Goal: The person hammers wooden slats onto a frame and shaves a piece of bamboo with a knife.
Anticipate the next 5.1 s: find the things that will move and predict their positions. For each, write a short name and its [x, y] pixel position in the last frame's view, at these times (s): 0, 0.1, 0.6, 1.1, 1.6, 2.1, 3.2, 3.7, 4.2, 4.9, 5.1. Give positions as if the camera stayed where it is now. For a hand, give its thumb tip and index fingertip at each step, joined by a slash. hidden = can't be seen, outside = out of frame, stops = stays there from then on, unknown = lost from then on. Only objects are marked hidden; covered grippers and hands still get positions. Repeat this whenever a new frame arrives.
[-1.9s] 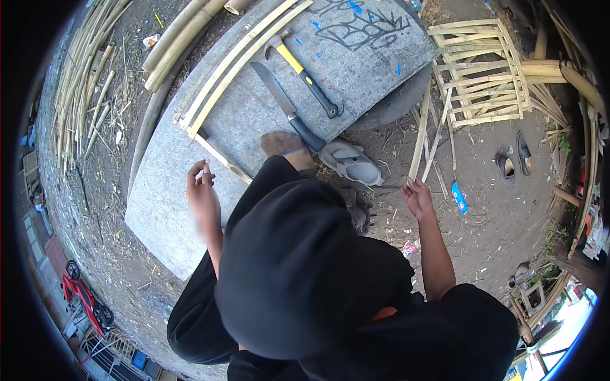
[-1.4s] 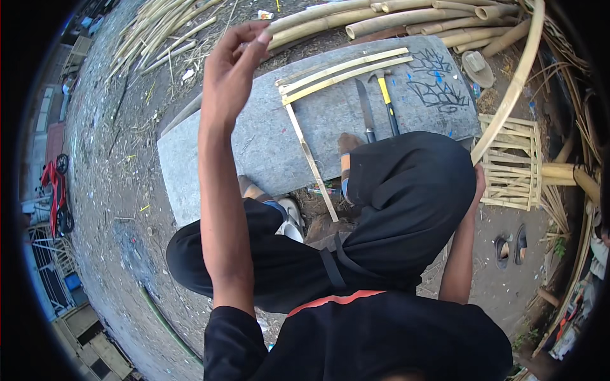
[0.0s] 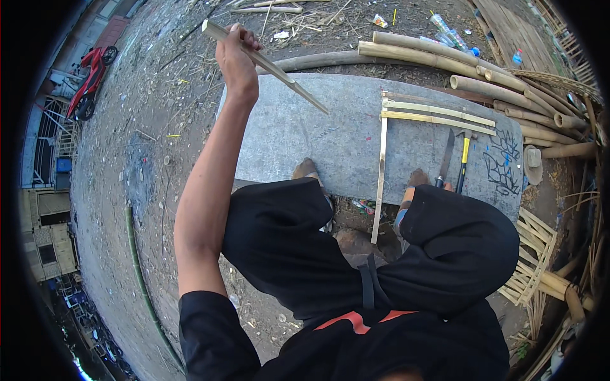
large knife with dark handle: [446, 162] [446, 162] [476, 157] [376, 66] [254, 138] [257, 132] [253, 119] [252, 126] [243, 119] [259, 121] [265, 136]
long flat bamboo strip: [272, 69] [268, 77] [236, 95] [220, 105] [218, 112] [218, 108] [209, 113] [201, 119] [200, 119] [203, 117] [200, 127]
left hand: [237, 28]/[243, 33] [229, 32]/[234, 37] [172, 63]/[192, 68] [166, 82]/[162, 71] [161, 97]/[158, 85] [160, 95]/[154, 88] [150, 87]/[156, 89] [147, 90]/[154, 93] [146, 88]/[161, 90] [152, 83]/[169, 88] [145, 89]/[164, 98]
right hand: [444, 220]/[448, 218] [445, 219]/[449, 218] [470, 183]/[470, 182] [392, 103]/[396, 91] [263, 165]/[268, 156] [266, 155]/[272, 149] [255, 153]/[260, 150] [270, 154]/[268, 148] [254, 154]/[256, 148] [271, 157]/[272, 155] [278, 167]/[282, 162]

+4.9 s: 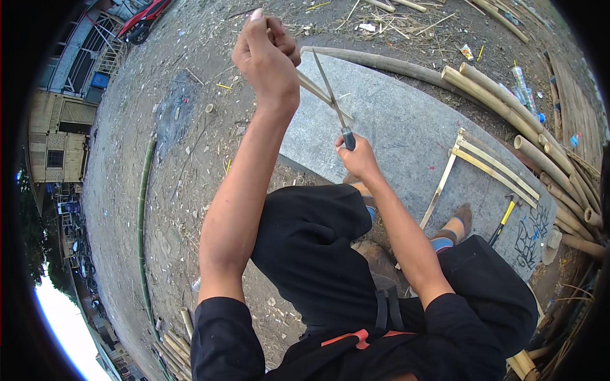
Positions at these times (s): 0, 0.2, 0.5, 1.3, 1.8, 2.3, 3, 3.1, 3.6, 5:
large knife with dark handle: [336, 107] [338, 124] [340, 125] [342, 119] [338, 119] [338, 106] [344, 122] [348, 103] [344, 124] [369, 152]
long flat bamboo strip: [310, 86] [307, 97] [307, 96] [310, 98] [310, 96] [308, 94] [312, 93] [313, 94] [313, 95] [324, 93]
left hand: [258, 16]/[277, 32] [246, 19]/[269, 40] [254, 20]/[275, 41] [237, 18]/[269, 40] [230, 16]/[263, 39] [236, 16]/[268, 38] [244, 14]/[272, 34] [243, 14]/[273, 33] [242, 15]/[274, 34] [248, 14]/[274, 32]
right hand: [340, 150]/[340, 148] [344, 164]/[348, 159] [345, 165]/[352, 155] [340, 163]/[341, 160] [346, 157]/[349, 148] [334, 154]/[339, 150] [337, 158]/[340, 153] [341, 150]/[348, 142] [336, 164]/[340, 159] [363, 173]/[372, 166]

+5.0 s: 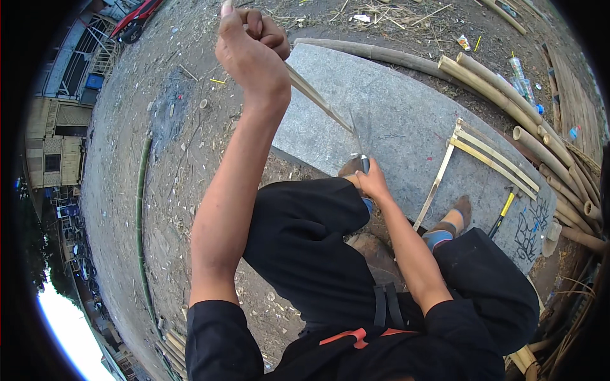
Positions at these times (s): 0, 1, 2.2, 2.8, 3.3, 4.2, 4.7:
large knife with dark handle: [359, 145] [349, 132] [321, 114] [318, 119] [334, 130] [333, 126] [337, 125]
long flat bamboo strip: [303, 87] [312, 86] [294, 92] [296, 92] [297, 101] [307, 99] [306, 98]
left hand: [222, 12]/[249, 28] [227, 20]/[256, 38] [195, 33]/[222, 48] [203, 21]/[230, 40] [198, 28]/[224, 47] [216, 21]/[241, 44] [216, 19]/[243, 40]
right hand: [354, 167]/[363, 159] [346, 154]/[353, 152] [325, 150]/[334, 149] [329, 147]/[336, 147] [340, 149]/[348, 149] [341, 147]/[349, 147] [347, 148]/[352, 149]

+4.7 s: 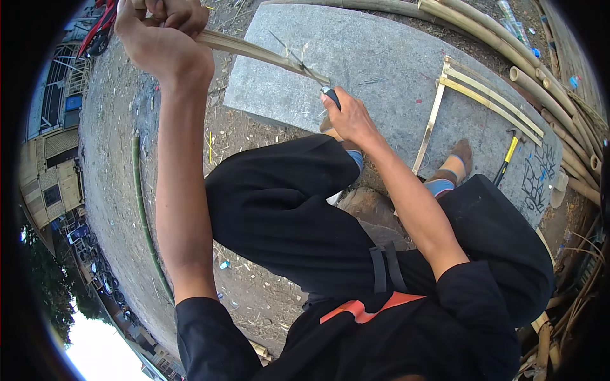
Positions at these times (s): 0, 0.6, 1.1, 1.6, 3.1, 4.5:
large knife with dark handle: [311, 74] [313, 74] [318, 72] [339, 88] [305, 73] [302, 59]
long flat bamboo strip: [248, 50] [250, 48] [258, 37] [259, 40] [246, 47] [250, 42]
left hand: [131, 7]/[162, 14] [133, 0]/[165, 8] outside outside [122, 10]/[156, 19] [118, 7]/[159, 20]
right hand: [324, 97]/[332, 98] [324, 94]/[332, 96] [328, 100]/[339, 103] [342, 99]/[351, 101] [321, 98]/[331, 98] [313, 86]/[321, 95]

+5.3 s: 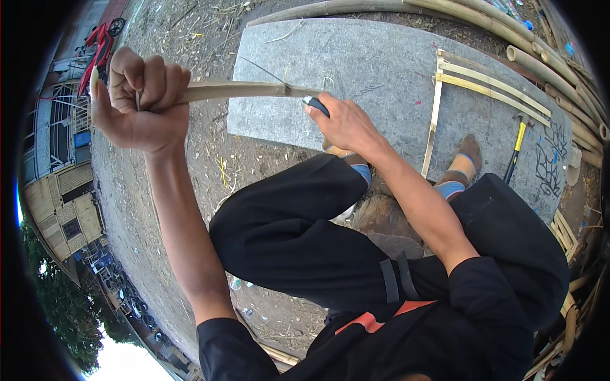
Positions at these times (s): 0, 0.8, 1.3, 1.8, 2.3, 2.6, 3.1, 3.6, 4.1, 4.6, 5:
large knife with dark handle: [291, 88] [306, 88] [294, 83] [309, 86] [321, 90] [313, 86] [321, 97] [295, 83] [317, 89] [334, 100] [296, 84]
long flat bamboo strip: [229, 90] [244, 85] [244, 84] [241, 84] [239, 79] [239, 80] [239, 85] [233, 79] [235, 81] [238, 84] [221, 90]
left hand: [87, 89]/[133, 88] [89, 87]/[136, 86] [99, 69]/[142, 74] [106, 58]/[143, 70] [102, 61]/[138, 70] [109, 55]/[140, 67] [102, 73]/[135, 80] [102, 65]/[133, 73] [112, 61]/[138, 69] [105, 65]/[131, 72] [107, 70]/[133, 78]
right hand: [311, 108]/[325, 112] [323, 111]/[334, 110] [310, 103]/[325, 108] [325, 106]/[334, 111] [330, 104]/[341, 105] [325, 104]/[336, 109] [334, 110]/[344, 113] [323, 108]/[335, 115] [329, 106]/[341, 112] [342, 108]/[354, 112] [330, 110]/[340, 110]

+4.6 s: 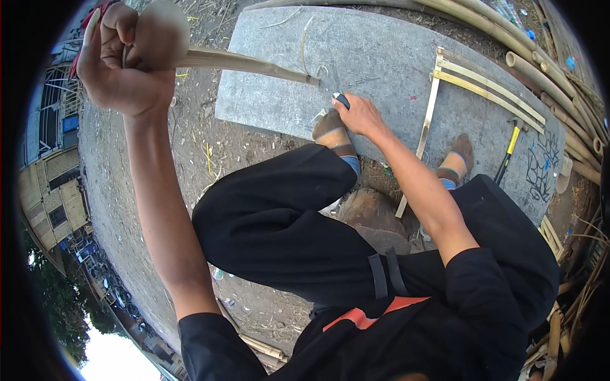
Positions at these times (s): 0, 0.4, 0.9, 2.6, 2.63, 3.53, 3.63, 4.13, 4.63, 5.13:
large knife with dark handle: [326, 88] [289, 68] [322, 83] [325, 91] [319, 87] [320, 83] [306, 86] [294, 94] [327, 100] [335, 94]
long flat bamboo strip: [229, 61] [210, 67] [228, 58] [223, 65] [223, 70] [227, 59] [213, 71] [213, 74] [215, 69] [217, 63]
left hand: [92, 38]/[118, 46] [94, 43]/[119, 52] [95, 36]/[118, 45] [88, 64]/[114, 73] [89, 62]/[116, 71] [98, 36]/[114, 53] [92, 50]/[106, 68] [94, 62]/[106, 80] [99, 54]/[107, 78] [106, 41]/[114, 64]
right hand: [334, 95]/[346, 100] [322, 97]/[333, 97] [333, 101]/[341, 105] [321, 102]/[330, 110] [329, 100]/[338, 109] [330, 99]/[338, 108] [313, 102]/[325, 111] [317, 117]/[326, 124] [330, 116]/[340, 122] [344, 111]/[352, 114]

